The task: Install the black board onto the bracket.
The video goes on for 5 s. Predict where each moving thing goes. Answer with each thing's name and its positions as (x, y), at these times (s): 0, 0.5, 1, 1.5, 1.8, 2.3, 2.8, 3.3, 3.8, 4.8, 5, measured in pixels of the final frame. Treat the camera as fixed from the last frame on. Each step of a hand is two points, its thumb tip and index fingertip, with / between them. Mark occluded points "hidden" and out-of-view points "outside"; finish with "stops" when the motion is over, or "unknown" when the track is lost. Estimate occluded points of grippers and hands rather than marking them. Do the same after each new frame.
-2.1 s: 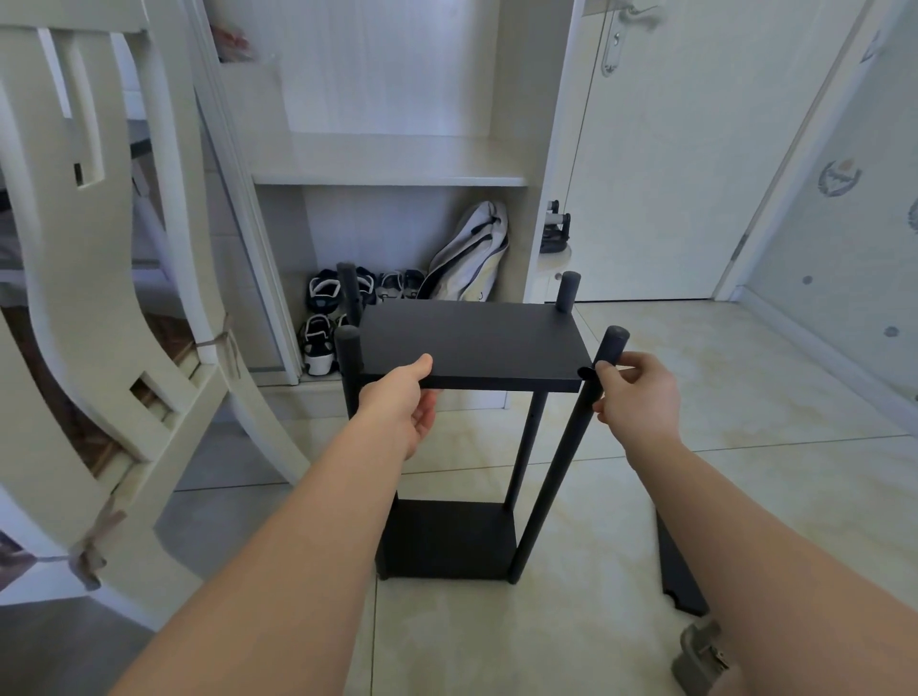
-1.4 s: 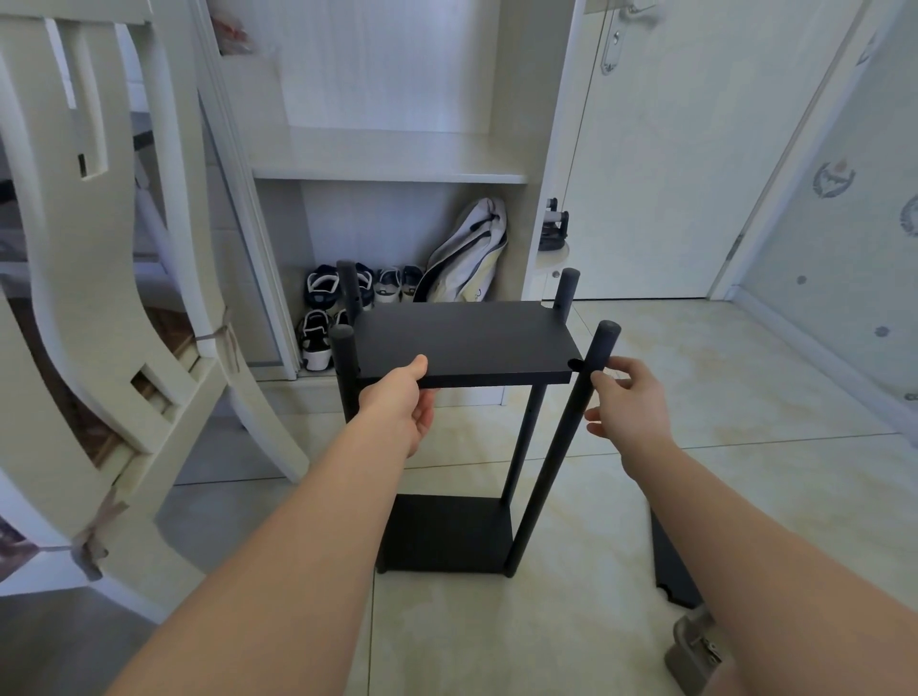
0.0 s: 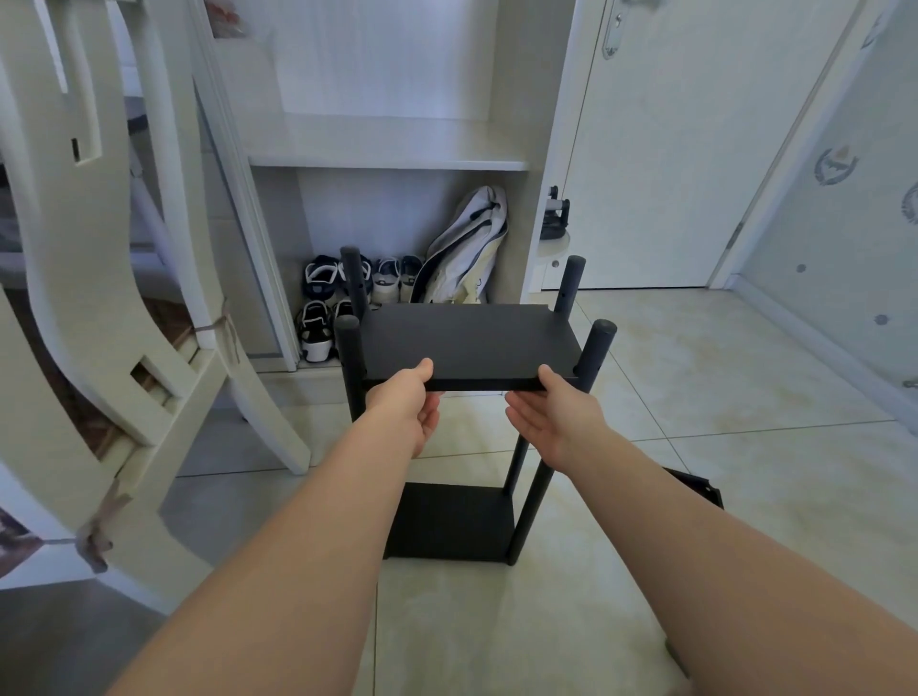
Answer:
black shelf board: (468, 344) (465, 383) (459, 435) (460, 444) (459, 453) (461, 456) (460, 451) (461, 452) (466, 451) (473, 405) (498, 408)
black four-pole bracket: (455, 484) (455, 484) (455, 484) (455, 484) (455, 484) (455, 484) (455, 484) (455, 484) (441, 504) (473, 459) (514, 444)
left hand: (434, 366)/(426, 382) (435, 406)/(420, 426) (427, 462)/(422, 478) (426, 474)/(424, 490) (426, 483)/(423, 499) (427, 484)/(425, 499) (424, 480)/(416, 497) (424, 475)/(422, 500) (401, 446)/(381, 446) (419, 377)/(408, 357) (454, 377)/(435, 346)
right hand: (535, 370)/(529, 381) (522, 419)/(522, 420) (510, 472)/(511, 474) (508, 479)/(508, 482) (507, 489)/(508, 491) (508, 491)/(508, 494) (510, 488)/(507, 492) (512, 488)/(509, 491) (516, 488)/(513, 492) (542, 410)/(539, 391) (592, 406)/(580, 370)

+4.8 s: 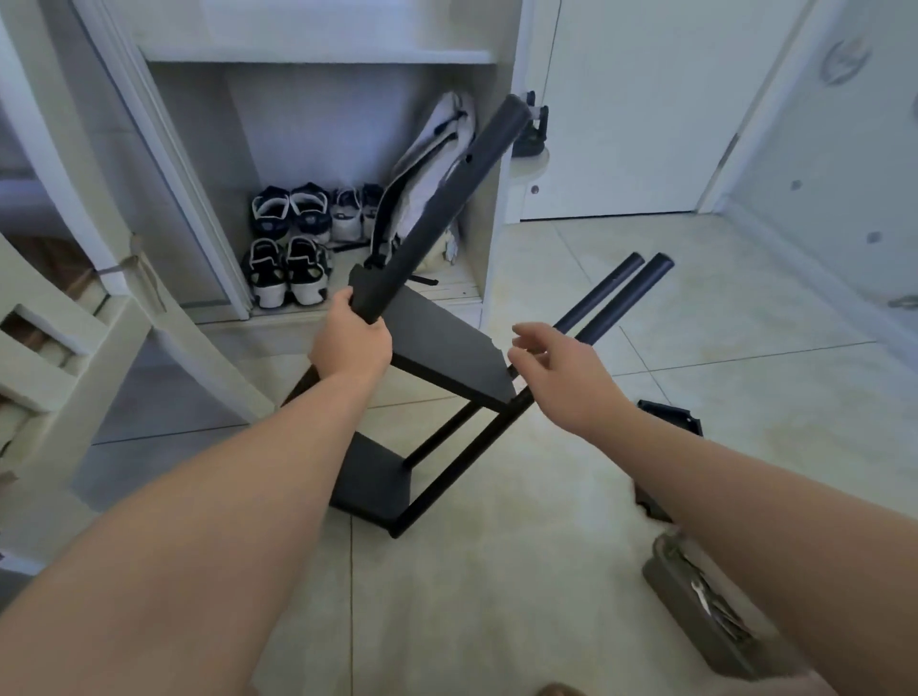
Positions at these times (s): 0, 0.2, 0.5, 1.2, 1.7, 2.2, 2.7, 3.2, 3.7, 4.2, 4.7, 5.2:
black shelf board: (438, 344) (462, 348) (499, 375) (480, 411) (482, 406) (481, 419) (474, 426) (471, 423) (461, 418) (451, 414) (469, 419) (495, 414)
black four-pole bracket: (416, 409) (445, 395) (480, 376) (471, 393) (459, 418) (453, 444) (452, 446) (447, 440) (437, 433) (431, 429) (444, 434) (465, 433)
left hand: (371, 314)/(357, 292) (413, 313)/(389, 278) (475, 323)/(455, 287) (518, 389)/(487, 335) (498, 388)/(488, 400) (498, 414)/(490, 419) (486, 416)/(480, 421) (483, 404)/(482, 410) (472, 398)/(463, 413) (457, 400)/(450, 419) (483, 402)/(475, 420) (512, 399)/(501, 419)
right hand: (513, 345)/(511, 324) (570, 338)/(556, 294) (605, 336)/(578, 274) (583, 375)/(582, 366) (576, 411)/(580, 403) (576, 439)/(574, 433) (577, 440)/(582, 441) (573, 426)/(570, 422) (558, 416)/(557, 419) (546, 416)/(542, 415) (570, 421)/(563, 412) (599, 416)/(592, 409)

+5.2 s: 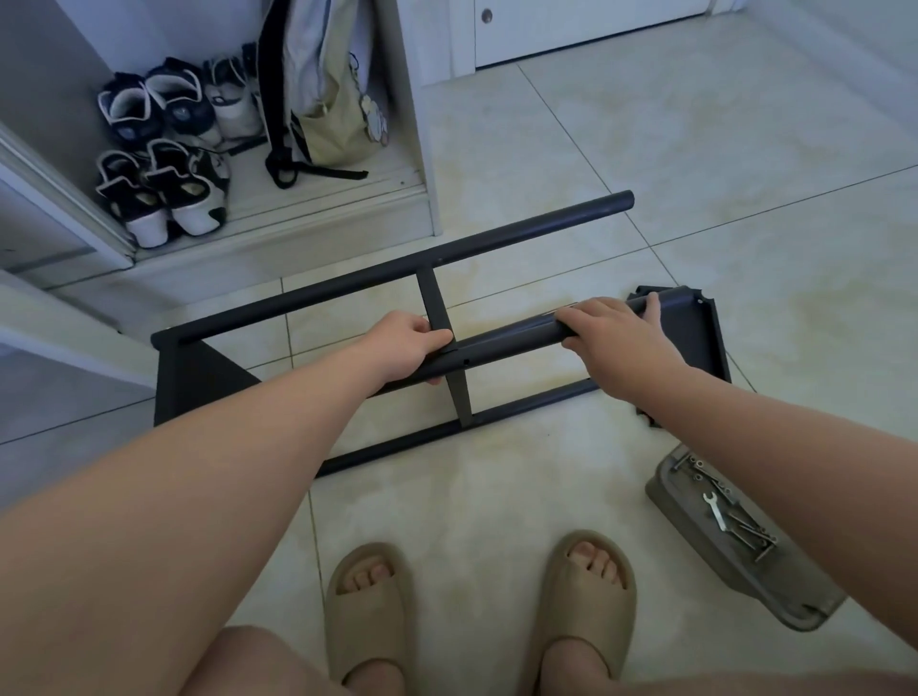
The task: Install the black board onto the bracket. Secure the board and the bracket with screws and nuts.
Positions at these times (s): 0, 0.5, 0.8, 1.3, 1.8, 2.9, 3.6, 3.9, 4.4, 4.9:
black shelf board: (448, 342) (380, 355) (379, 357) (368, 361) (368, 361) (368, 361) (389, 352) (397, 355) (403, 354) (413, 354)
black four-pole bracket: (422, 364) (335, 381) (337, 383) (306, 405) stops
translucent plastic hardware box: (742, 537) (742, 537) (742, 537) (742, 537) (777, 524) (718, 521) stops
silver screw: hidden hidden hidden hidden hidden (730, 447) (407, 357) (396, 381) (412, 381) (404, 391)
left hand: (448, 330)/(439, 356) (367, 344)/(364, 370) (368, 344)/(357, 359) (647, 424)/(639, 407) (689, 464)/(685, 469) (658, 485)/(646, 480) (323, 344)/(322, 349) (347, 340)/(331, 377) (384, 352)/(377, 370) (399, 351)/(393, 370)
right hand: (569, 333)/(561, 323) (480, 339)/(481, 340) (512, 370)/(504, 316) (735, 459)/(729, 406) (747, 516)/(736, 492) (745, 460)/(727, 436) (426, 340)/(416, 344) (413, 377)/(403, 376) (428, 372)/(418, 374) (417, 390)/(414, 388)

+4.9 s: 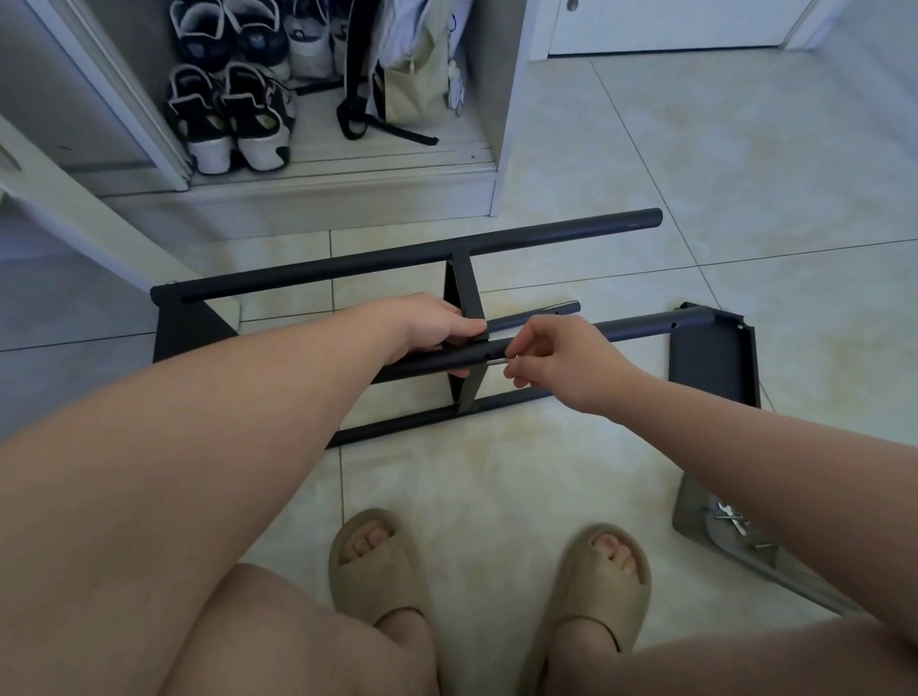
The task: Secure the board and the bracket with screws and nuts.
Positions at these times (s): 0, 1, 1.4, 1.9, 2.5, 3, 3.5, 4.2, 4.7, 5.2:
right hand: (512, 364)/(511, 361) (510, 365)/(512, 367) (506, 364)/(509, 367) (492, 362)/(495, 361) (489, 362)/(499, 363) (490, 363)/(499, 364) (497, 359)/(497, 360) (497, 363)/(502, 366) (492, 363)/(498, 365) (487, 363)/(493, 366)

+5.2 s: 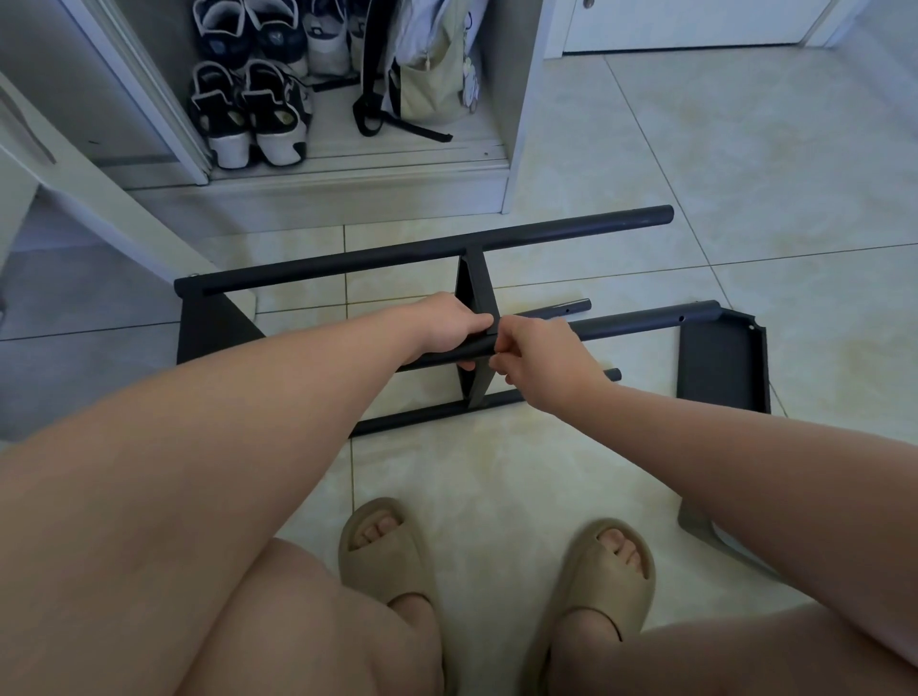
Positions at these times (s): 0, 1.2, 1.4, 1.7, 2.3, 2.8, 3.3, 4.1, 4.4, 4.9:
silver screw: hidden hidden hidden hidden (499, 347) (512, 366) stops
small silver nut: hidden hidden hidden hidden hidden hidden hidden hidden (752, 510) (736, 384)
left hand: (489, 315)/(484, 348) (490, 316)/(487, 346) (491, 316)/(489, 345) (495, 317)/(494, 345) (485, 314)/(477, 339) (640, 351)/(632, 337) (709, 474)/(686, 454) (726, 508)/(720, 498) (726, 501)/(703, 484) (667, 366)/(658, 388)
right hand: (497, 355)/(503, 359) (503, 354)/(512, 355) (502, 353)/(510, 355) (501, 353)/(513, 353) (502, 342)/(507, 329) (668, 419)/(668, 353) (773, 513)/(766, 466) (736, 508)/(719, 489) (748, 505)/(748, 504) (742, 383)/(739, 379)

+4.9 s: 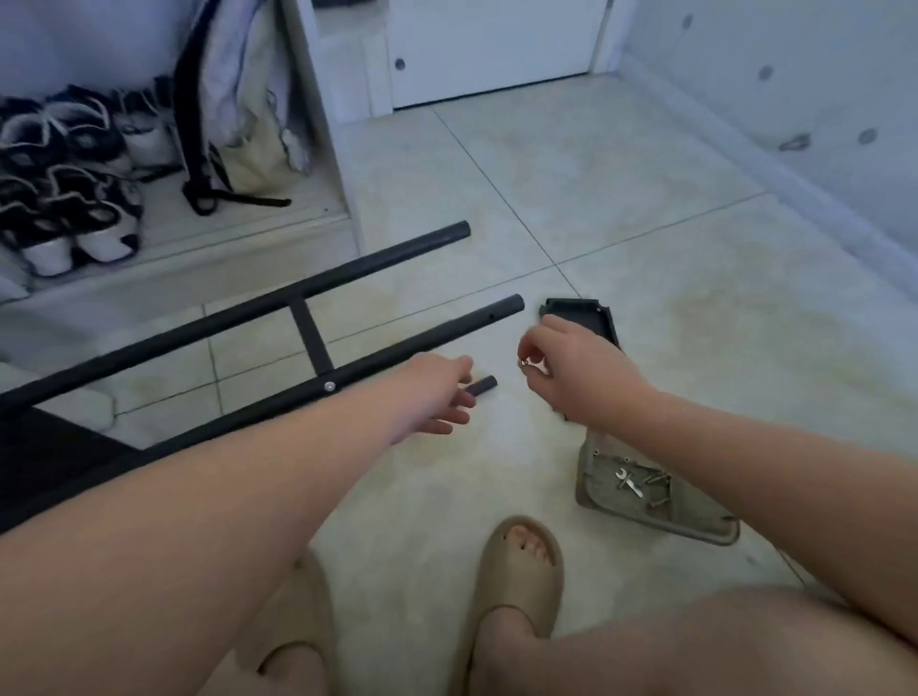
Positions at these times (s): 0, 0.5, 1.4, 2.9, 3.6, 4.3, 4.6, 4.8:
black shelf board: (316, 347) (316, 347) (326, 374) (332, 391) (323, 384) stops
black four-pole bracket: (280, 395) (280, 395) (325, 412) (299, 423) (288, 421) stops
small silver nut: (522, 363) (289, 377) hidden hidden (291, 411) hidden hidden hidden
left hand: (466, 362)/(471, 384) (286, 327)/(312, 355) (324, 360)/(299, 395) (340, 384)/(326, 410) (299, 408)/(324, 406) (329, 404)/(345, 406) stops
right hand: (525, 361)/(524, 358) (307, 356)/(296, 347) (362, 388)/(380, 382) (344, 432)/(326, 317) (333, 430)/(327, 317) (333, 430)/(315, 327) stops

